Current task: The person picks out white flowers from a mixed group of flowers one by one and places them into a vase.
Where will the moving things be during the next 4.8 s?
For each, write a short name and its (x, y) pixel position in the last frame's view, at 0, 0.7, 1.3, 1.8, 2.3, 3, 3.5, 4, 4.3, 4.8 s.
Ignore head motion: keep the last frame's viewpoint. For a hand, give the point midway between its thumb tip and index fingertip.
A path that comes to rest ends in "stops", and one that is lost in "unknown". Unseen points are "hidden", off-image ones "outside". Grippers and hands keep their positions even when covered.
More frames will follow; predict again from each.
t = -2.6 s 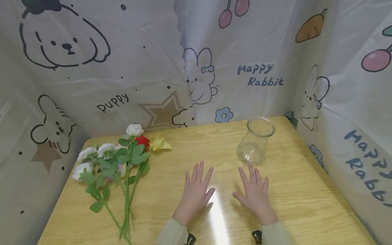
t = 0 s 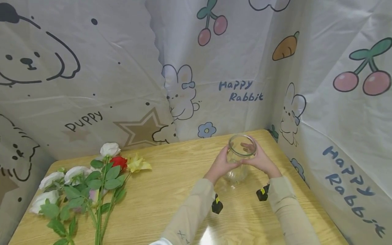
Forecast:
clear glass vase: (238, 159) (225, 169) (205, 181) (199, 187) stops
white rose with long leafy stem: (105, 175) (105, 175) (105, 175) (105, 175) (105, 175) (105, 175) (105, 176) (109, 170) (113, 163) (117, 152)
left hand: (233, 151) (218, 159) (200, 171) (191, 177) (158, 183) (102, 200) (96, 209) (96, 203) (99, 196) (105, 188)
right hand: (237, 147) (223, 156) (205, 166) (197, 172) (198, 172) stops

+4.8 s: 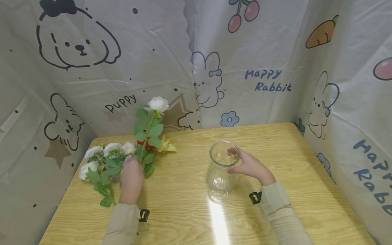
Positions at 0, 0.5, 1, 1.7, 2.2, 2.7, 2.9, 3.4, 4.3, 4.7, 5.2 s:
white rose with long leafy stem: (148, 133) (160, 110) (177, 85) (207, 68) (220, 76) (238, 105) (237, 109) (237, 115) stops
left hand: (137, 163) (151, 141) (174, 124) (203, 111) (215, 116) (223, 139) (222, 142) (219, 145) (192, 145) (170, 152) (150, 165)

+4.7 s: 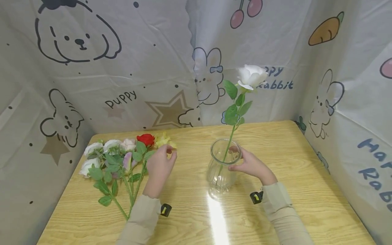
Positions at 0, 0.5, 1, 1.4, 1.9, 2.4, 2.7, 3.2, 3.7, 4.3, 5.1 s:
white flower spray with two blooms and a bud: (113, 161) (113, 161) (113, 161) (113, 161) (113, 161) (115, 159) (115, 157) (116, 142) (116, 125) (119, 106) (131, 100)
left hand: (171, 150) (151, 163) (132, 172) (125, 180) (126, 187) (128, 187) (127, 186) (125, 173) (130, 154) (133, 140) (141, 136)

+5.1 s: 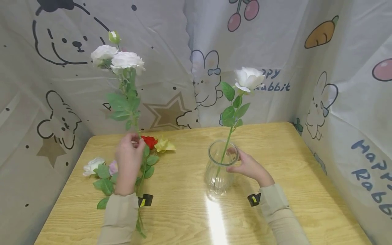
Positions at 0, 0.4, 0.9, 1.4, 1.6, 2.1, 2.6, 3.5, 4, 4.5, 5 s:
white flower spray with two blooms and a bud: (129, 102) (141, 93) (162, 79) (197, 68) (209, 70) (230, 93) (229, 111) (223, 128) stops
left hand: (138, 138) (148, 131) (168, 119) (198, 113) (206, 115) (221, 131) (219, 147) (214, 151) (198, 146) (179, 148) (159, 156)

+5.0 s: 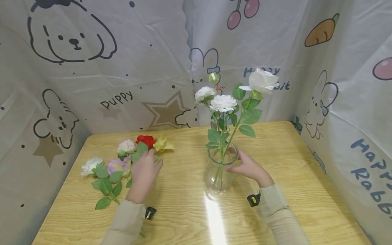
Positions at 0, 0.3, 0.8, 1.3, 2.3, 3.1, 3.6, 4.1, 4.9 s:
white rose with shorter leafy stem: (105, 186) (105, 186) (105, 186) (105, 186) (106, 185) (101, 153) (115, 128) (139, 111) (182, 87)
left hand: (157, 156) (148, 161) (133, 171) (118, 191) (115, 203) (109, 171) (122, 149) (143, 135) (181, 115)

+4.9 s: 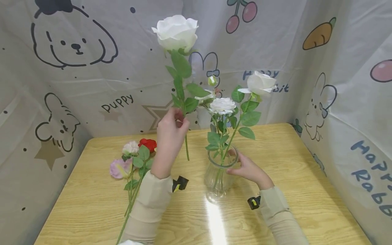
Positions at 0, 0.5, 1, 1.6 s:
white rose with shorter leafy stem: (181, 90) (199, 77) (214, 82) (222, 113)
left hand: (181, 118) (197, 110) (214, 116) (217, 138)

